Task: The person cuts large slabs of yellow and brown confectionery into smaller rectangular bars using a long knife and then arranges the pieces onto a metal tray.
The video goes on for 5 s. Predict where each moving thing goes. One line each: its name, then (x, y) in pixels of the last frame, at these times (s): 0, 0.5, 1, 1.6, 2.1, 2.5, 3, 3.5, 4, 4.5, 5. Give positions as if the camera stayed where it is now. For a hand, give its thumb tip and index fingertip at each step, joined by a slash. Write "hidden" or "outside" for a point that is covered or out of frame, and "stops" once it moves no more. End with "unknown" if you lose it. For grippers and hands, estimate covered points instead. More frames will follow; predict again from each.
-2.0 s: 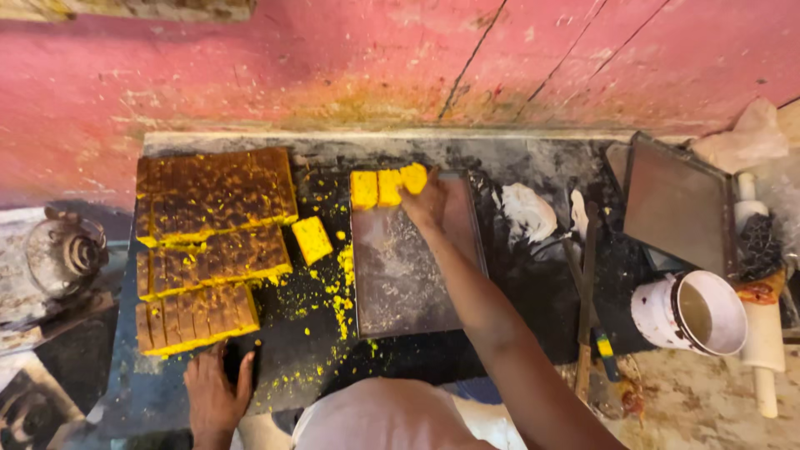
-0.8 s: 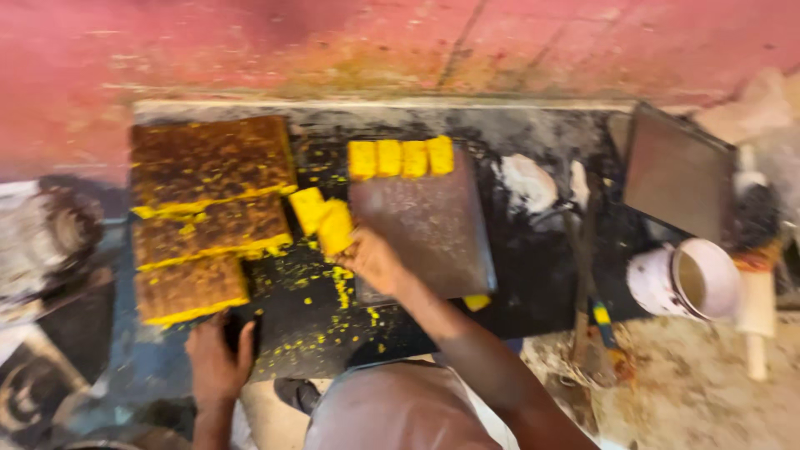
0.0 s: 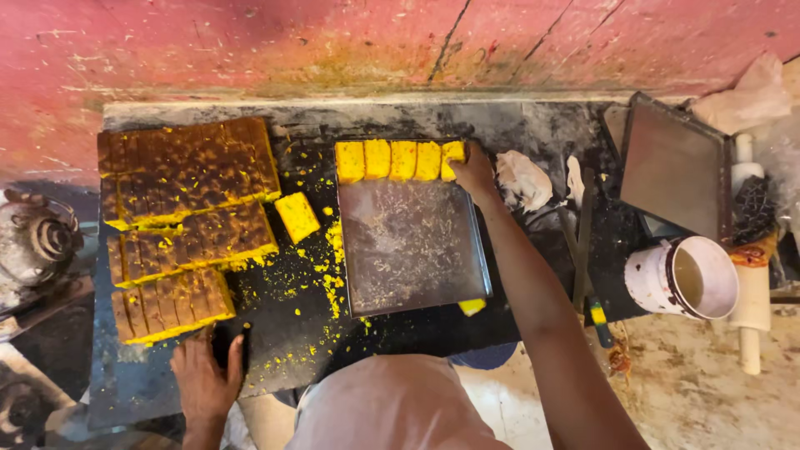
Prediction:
yellow cake slice: hidden hidden hidden hidden hidden (217, 318) (368, 203) (350, 201) stops
yellow cake slice: hidden hidden hidden hidden hidden (237, 299) (377, 193) (375, 186) (387, 199) (375, 195) (375, 195)
yellow cake slice: hidden hidden hidden hidden hidden hidden hidden hidden hidden (116, 155) (150, 178)
left hand: (240, 342)/(209, 324) (240, 344)/(210, 325) (243, 347)/(213, 331) (136, 309)/(53, 310) (121, 308)/(86, 283) (188, 323)/(186, 273) (244, 328)/(209, 297) (206, 389)/(163, 372) (129, 262)/(106, 247) (113, 169)/(109, 160) (116, 191)/(117, 169)
right hand: (452, 164)/(463, 149) (438, 169)/(455, 143) (361, 215)/(356, 198) (291, 307)/(291, 297) (297, 327)/(297, 314) (215, 360)/(227, 289) (370, 203)/(379, 202) (359, 206)/(381, 175) (372, 233)/(386, 207) (402, 347)/(415, 323) (297, 317)/(311, 279)

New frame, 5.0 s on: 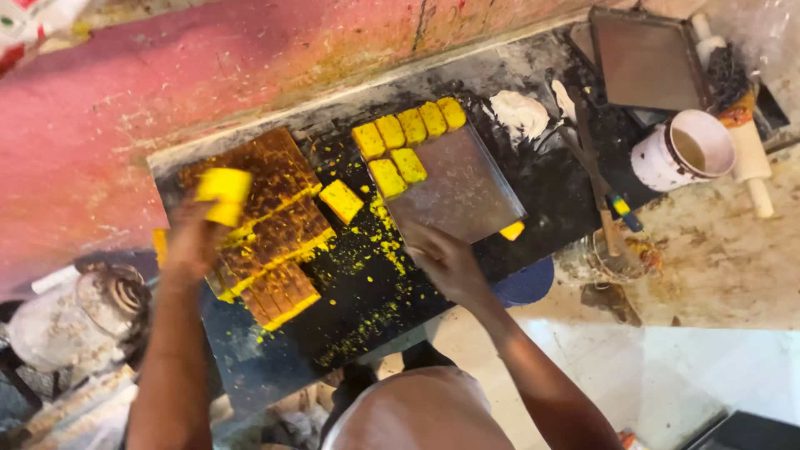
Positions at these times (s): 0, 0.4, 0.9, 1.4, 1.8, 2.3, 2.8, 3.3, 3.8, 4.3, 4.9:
yellow cake slice: (222, 194) (408, 239) (434, 150) (427, 158) stops
yellow cake slice: (225, 200) (412, 239) (437, 151) (449, 150) stops
yellow cake slice: hidden hidden hidden hidden hidden hidden hidden hidden hidden (339, 290) (478, 179)
yellow cake slice: hidden hidden hidden hidden hidden hidden hidden hidden hidden (339, 307) (494, 176)
left hand: (212, 204)/(205, 186) (359, 266)/(312, 228) (275, 325)/(250, 312) (260, 351)/(229, 345) (231, 357)/(214, 352) (228, 355)/(211, 341) (212, 358)/(199, 345) (210, 349)/(199, 350) (259, 329)/(233, 310) (334, 295)/(322, 258) (452, 192)/(451, 166)
right hand: (409, 251)/(408, 222) (418, 240)/(411, 223) (429, 156)/(446, 141) (444, 161)/(451, 138) (365, 215)/(369, 189) (269, 297)/(268, 269) (287, 311)/(293, 271) (284, 314)/(289, 271) (314, 327)/(324, 283) (344, 305)/(329, 262) (487, 177)/(512, 157)

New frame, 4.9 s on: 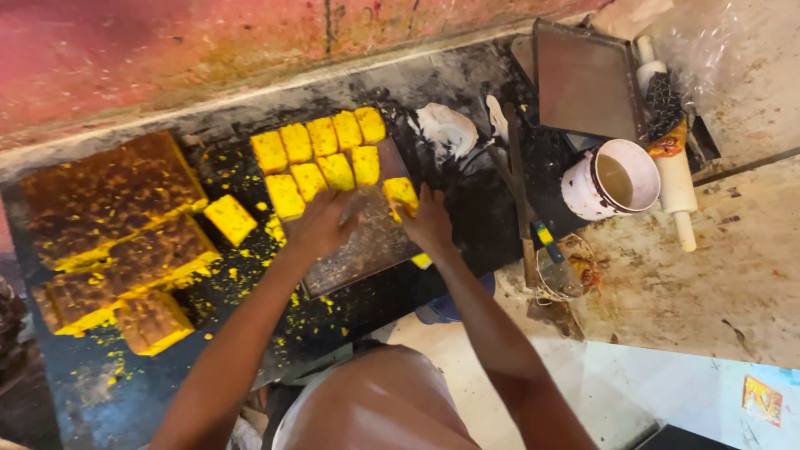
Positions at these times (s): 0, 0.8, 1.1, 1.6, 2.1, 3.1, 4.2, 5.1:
yellow cake slice: (400, 196) (393, 165) stops
yellow cake slice: (402, 200) (404, 169) (370, 212) (313, 236) (299, 231) stops
yellow cake slice: hidden hidden hidden hidden hidden (164, 232) (323, 225) (332, 221)
yellow cake slice: hidden hidden hidden hidden hidden (169, 222) (359, 216) (374, 212)
knife with blue and yellow handle: (535, 220) (535, 220) (535, 220) (535, 220) (535, 220) (535, 220) (535, 220) (562, 228)
left hand: (352, 221)/(351, 192) (368, 196)/(367, 152) (323, 223)/(311, 192) (236, 341)/(216, 322) (56, 285)/outside (145, 235)/(145, 202) (328, 260)/(319, 227) (338, 264)/(337, 230)
right hand: (395, 201)/(424, 178) (397, 180)/(416, 147) (372, 241)/(385, 197) (319, 257)/(317, 228) (313, 267)/(317, 233) (262, 272)/(270, 219) (354, 243)/(378, 206) (584, 260)/(584, 239)

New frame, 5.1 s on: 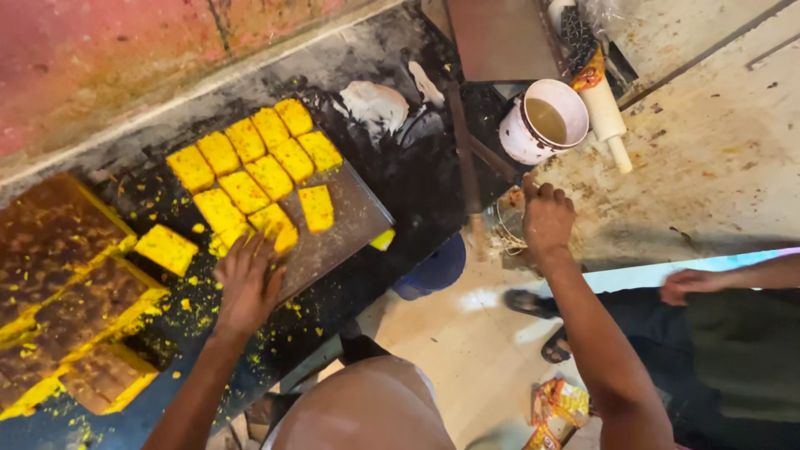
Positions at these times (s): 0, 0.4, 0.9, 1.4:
knife with blue and yellow handle: (510, 174) (568, 218) (622, 244) hidden
left hand: (284, 273)/(273, 239) (279, 272)/(263, 242) (285, 263)/(273, 232) (313, 260)/(296, 225)
right hand: (537, 201)/(532, 180) (574, 241)/(583, 228) (610, 271)/(614, 271) (393, 237)/(398, 210)

